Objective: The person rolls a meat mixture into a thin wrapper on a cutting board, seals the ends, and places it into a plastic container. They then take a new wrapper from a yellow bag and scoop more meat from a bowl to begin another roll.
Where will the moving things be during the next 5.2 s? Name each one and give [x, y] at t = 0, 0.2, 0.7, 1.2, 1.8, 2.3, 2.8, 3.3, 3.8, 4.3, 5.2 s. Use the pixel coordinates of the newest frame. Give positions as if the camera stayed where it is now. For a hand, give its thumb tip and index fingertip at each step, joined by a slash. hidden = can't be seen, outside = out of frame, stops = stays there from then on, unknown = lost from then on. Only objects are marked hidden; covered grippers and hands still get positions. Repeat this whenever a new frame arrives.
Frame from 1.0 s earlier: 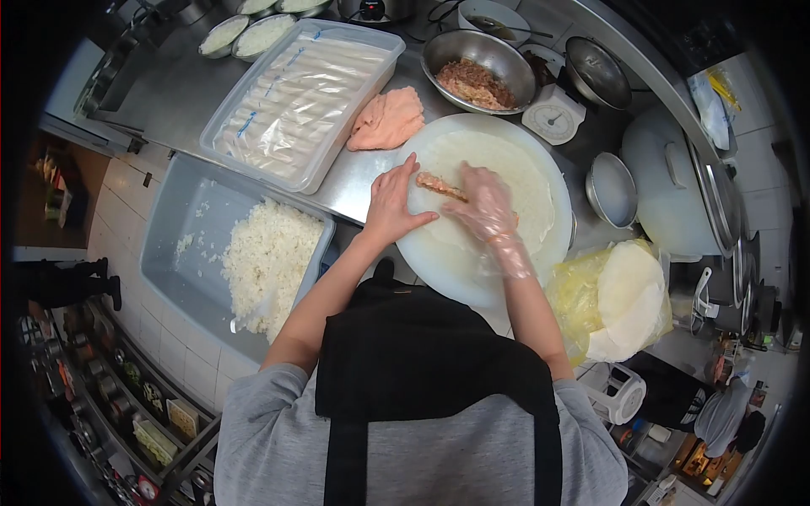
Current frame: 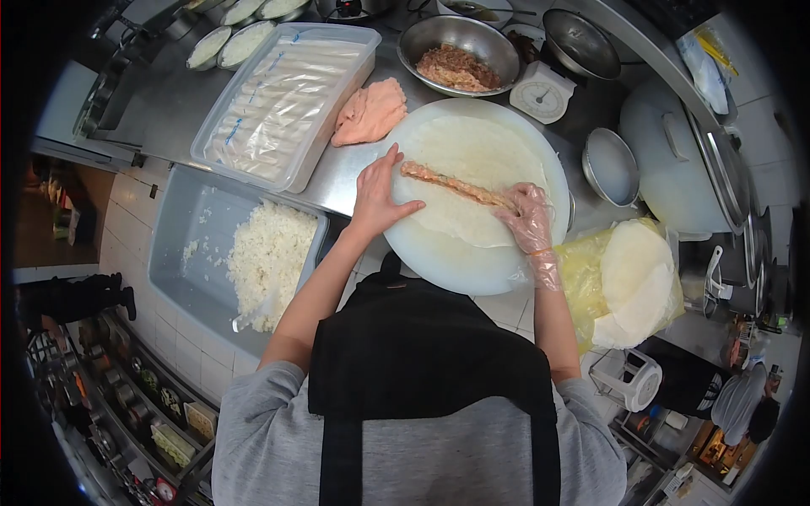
right hand: [497, 215]/[504, 192] [494, 212]/[501, 192] [506, 209]/[507, 189] [508, 212]/[514, 191] [519, 213]/[519, 193] [482, 211]/[490, 186] [448, 196]/[455, 179] [406, 176]/[412, 165] [515, 217]/[523, 198] stops

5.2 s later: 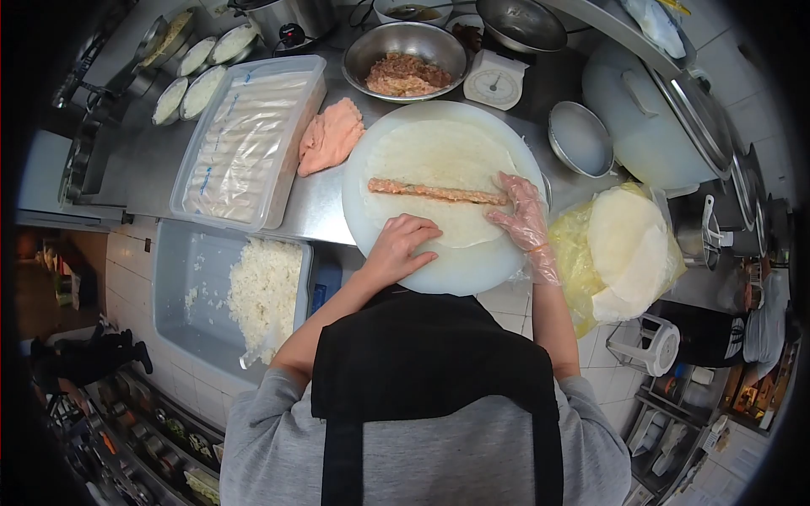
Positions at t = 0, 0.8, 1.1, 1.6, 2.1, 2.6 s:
log of meat filling: [438, 192] [437, 185] [439, 179] [433, 177] [441, 178] [442, 185]
thin round wrapper: [442, 182] [443, 158] stops
left hand: [433, 256]/[439, 234] [448, 175]/[445, 172] [435, 190]/[442, 170] [410, 189]/[412, 171] [440, 189]/[435, 172] [478, 199]/[471, 182]
right hand: [492, 209]/[496, 188] [477, 193]/[484, 176] [484, 152]/[492, 146] [459, 191]/[469, 174] [457, 193]/[463, 175] [470, 150]/[478, 152]

